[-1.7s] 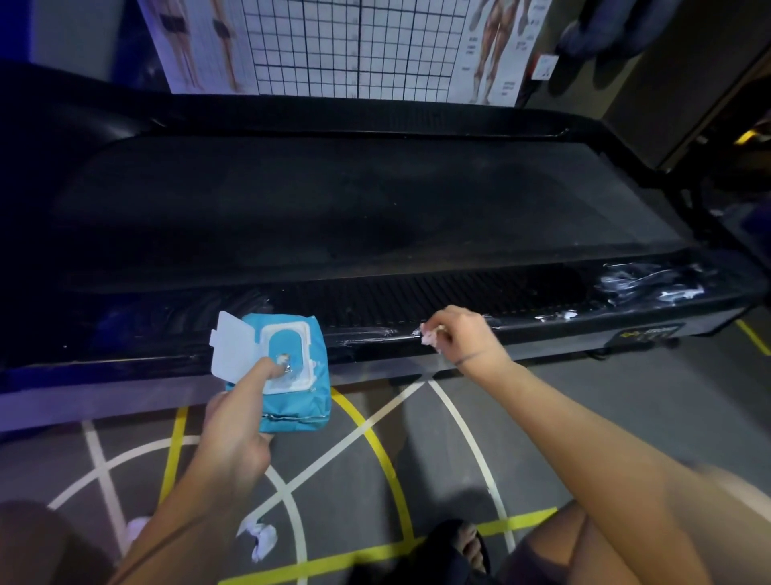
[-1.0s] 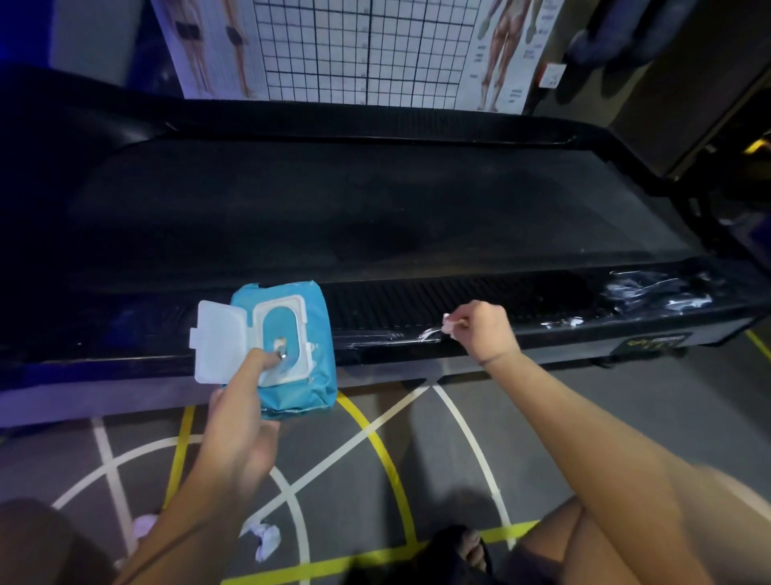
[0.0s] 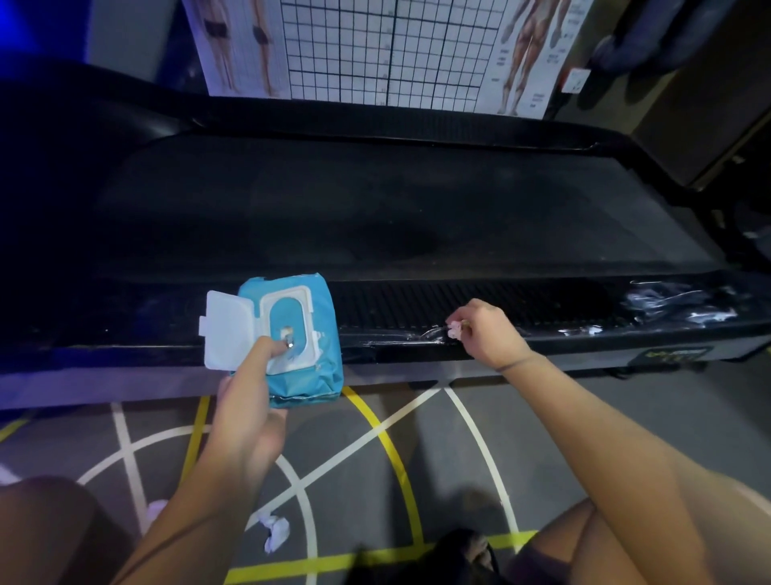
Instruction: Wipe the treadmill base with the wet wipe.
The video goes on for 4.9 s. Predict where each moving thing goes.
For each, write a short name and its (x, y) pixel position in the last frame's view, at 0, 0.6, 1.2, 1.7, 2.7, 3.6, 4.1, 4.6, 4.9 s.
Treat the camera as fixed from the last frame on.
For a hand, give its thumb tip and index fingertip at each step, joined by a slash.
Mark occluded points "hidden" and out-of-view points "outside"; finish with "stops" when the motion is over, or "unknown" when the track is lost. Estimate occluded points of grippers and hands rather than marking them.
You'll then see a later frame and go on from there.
teal wet wipe pack: (292, 338) (298, 338) (305, 339) (319, 337) (475, 319) (480, 319) (473, 325) stops
white wet wipe: (455, 328) (420, 325) (439, 332) (439, 325) (627, 330) (618, 326) (569, 332) (606, 324) (578, 327)
left hand: (288, 344)/(289, 329) (295, 342)/(292, 327) (302, 344)/(302, 332) (316, 344)/(315, 332) (473, 323)/(466, 303) (478, 322)/(475, 305) (471, 325)/(464, 307) (467, 324)/(460, 305) (466, 326)/(458, 307)
right hand: (471, 327)/(453, 325) (419, 324)/(424, 328) (455, 333)/(436, 328) (444, 330)/(432, 319) (628, 329)/(627, 332) (635, 329)/(617, 320) (567, 331)/(569, 335) (615, 326)/(608, 321) (580, 327)/(588, 334)

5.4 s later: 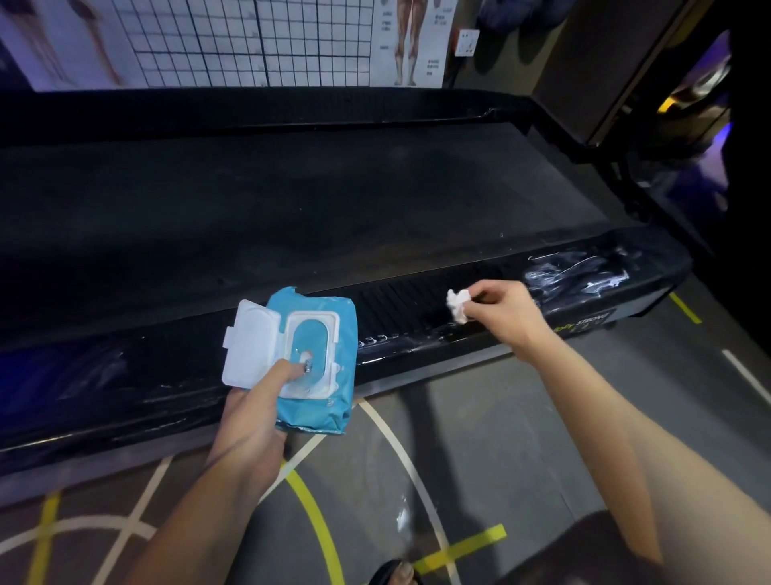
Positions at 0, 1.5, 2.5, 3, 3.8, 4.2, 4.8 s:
teal wet wipe pack: (313, 361) (392, 315) outside outside outside outside outside
white wet wipe: (458, 304) (463, 313) (276, 380) (52, 443) outside outside outside
left hand: (306, 367)/(298, 340) (387, 319)/(375, 293) outside outside outside outside outside
right hand: (465, 314)/(462, 311) (468, 321)/(467, 320) (289, 374)/(289, 375) (76, 433)/(79, 440) outside outside outside

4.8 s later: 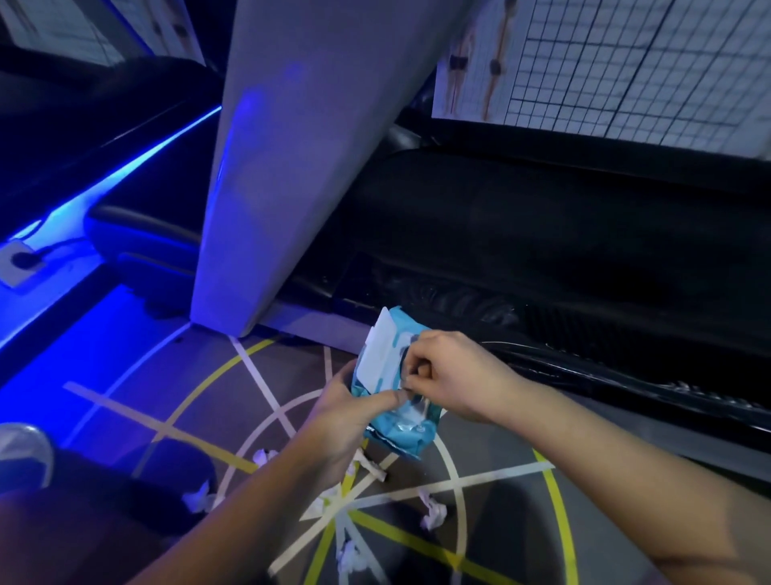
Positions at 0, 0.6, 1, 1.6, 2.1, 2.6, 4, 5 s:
teal wet wipe pack: (398, 386) (396, 388) (408, 391) (405, 390) (401, 387) (406, 392) (327, 368) (305, 356)
white wet wipe: hidden hidden (425, 384) (419, 379) (422, 377) (447, 317) (457, 259) (375, 280)
left hand: (403, 403)/(393, 369) (409, 406)/(394, 372) (418, 407)/(402, 370) (412, 402)/(398, 370) (411, 398)/(396, 367) (414, 400)/(397, 377) (337, 372)/(333, 356) (309, 361)/(310, 347)
right hand: (404, 381)/(406, 382) (415, 396)/(426, 396) (436, 384)/(447, 394) (424, 372)/(407, 354) (420, 362)/(422, 363) (482, 245)/(486, 254) (471, 201)/(465, 181) (390, 252)/(389, 254)

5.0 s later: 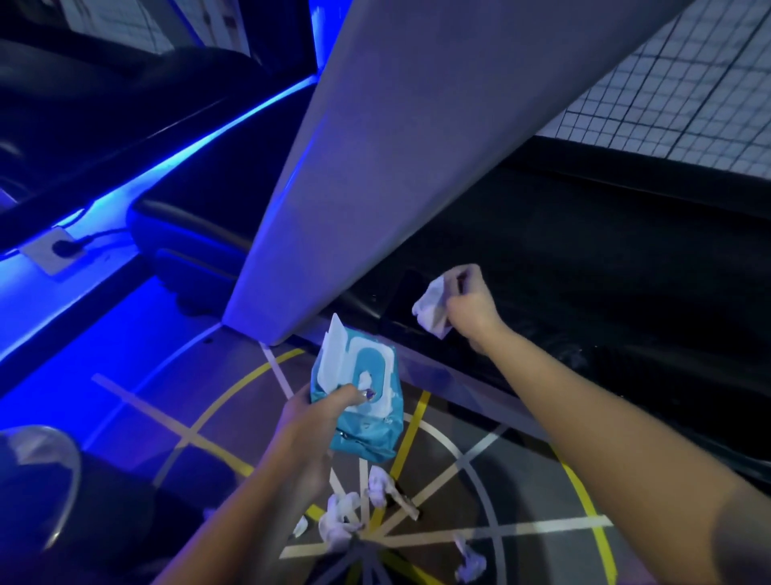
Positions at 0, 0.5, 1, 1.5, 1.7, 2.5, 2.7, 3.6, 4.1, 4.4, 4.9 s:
teal wet wipe pack: (360, 393) (356, 390) (336, 395) (351, 398) (375, 396) (360, 399) (363, 392) (375, 394) (433, 394) (439, 398) (425, 402)
white wet wipe: (432, 306) (432, 308) (417, 293) (448, 306) (483, 316) (517, 326) (527, 331) (447, 289) (577, 337) (570, 336) (496, 346)
left hand: (365, 400)/(365, 382) (365, 394)/(361, 377) (346, 402)/(339, 385) (362, 408)/(356, 389) (388, 406)/(385, 386) (367, 411)/(372, 395) (372, 402)/(373, 384) (385, 403)/(386, 386) (454, 401)/(440, 385) (448, 408)/(441, 391) (437, 410)/(433, 394)
right hand: (452, 277)/(450, 280) (425, 318)/(451, 303) (379, 301)/(417, 279) (413, 316)/(443, 292) (452, 330)/(475, 303) (446, 308)/(479, 300) (470, 315)/(496, 302) (427, 297)/(445, 284) (559, 340)/(580, 325) (551, 349)/(561, 329) (515, 372)/(494, 327)

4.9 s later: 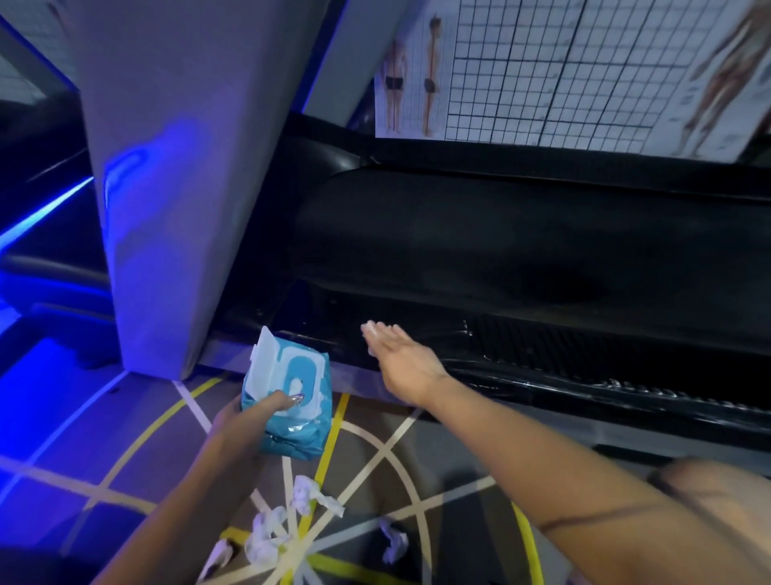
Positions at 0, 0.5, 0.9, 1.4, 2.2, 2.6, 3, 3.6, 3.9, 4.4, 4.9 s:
teal wet wipe pack: (290, 397) (303, 394) (315, 394) (323, 391) (335, 393) (334, 389) (318, 395) (323, 391) (314, 391) (296, 400) (297, 387)
white wet wipe: (372, 334) (457, 320) (471, 343) (478, 320) (462, 333) (484, 324) (447, 320) (459, 392) (477, 320) (430, 315) (431, 416)
left hand: (300, 401)/(300, 388) (308, 398)/(302, 386) (321, 399)/(313, 383) (330, 395)/(320, 383) (340, 399)/(338, 387) (344, 392)/(329, 381) (324, 401)/(319, 389) (330, 394)/(319, 380) (321, 395)/(311, 381) (302, 407)/(300, 392) (302, 391)/(297, 377)
right hand: (392, 354)/(368, 317) (475, 335)/(461, 313) (493, 359)/(479, 363) (485, 317)/(492, 332) (487, 344)/(456, 345) (489, 312)/(478, 311) (458, 330)/(442, 330) (482, 401)/(465, 401) (492, 310)/(484, 301) (445, 319)/(435, 318) (438, 394)/(423, 399)

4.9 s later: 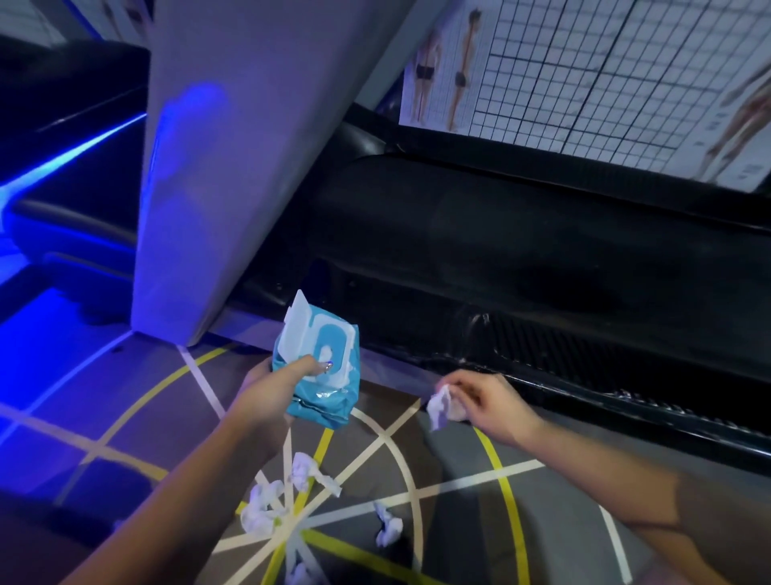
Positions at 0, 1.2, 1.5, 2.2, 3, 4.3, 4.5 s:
white wet wipe: (445, 406) (479, 306) (468, 318) (396, 350) (482, 318) (497, 312) (494, 314)
left hand: (325, 367)/(319, 354) (334, 369)/(330, 357) (335, 370)/(330, 357) (325, 371)/(325, 359) (329, 374)/(330, 362) (326, 378)/(326, 364) (337, 374)/(333, 362)
right hand: (454, 386)/(439, 389) (454, 323)/(448, 310) (466, 314)/(460, 301) (419, 346)/(396, 343) (496, 312)/(483, 313) (492, 320)/(490, 306) (488, 313)/(493, 319)

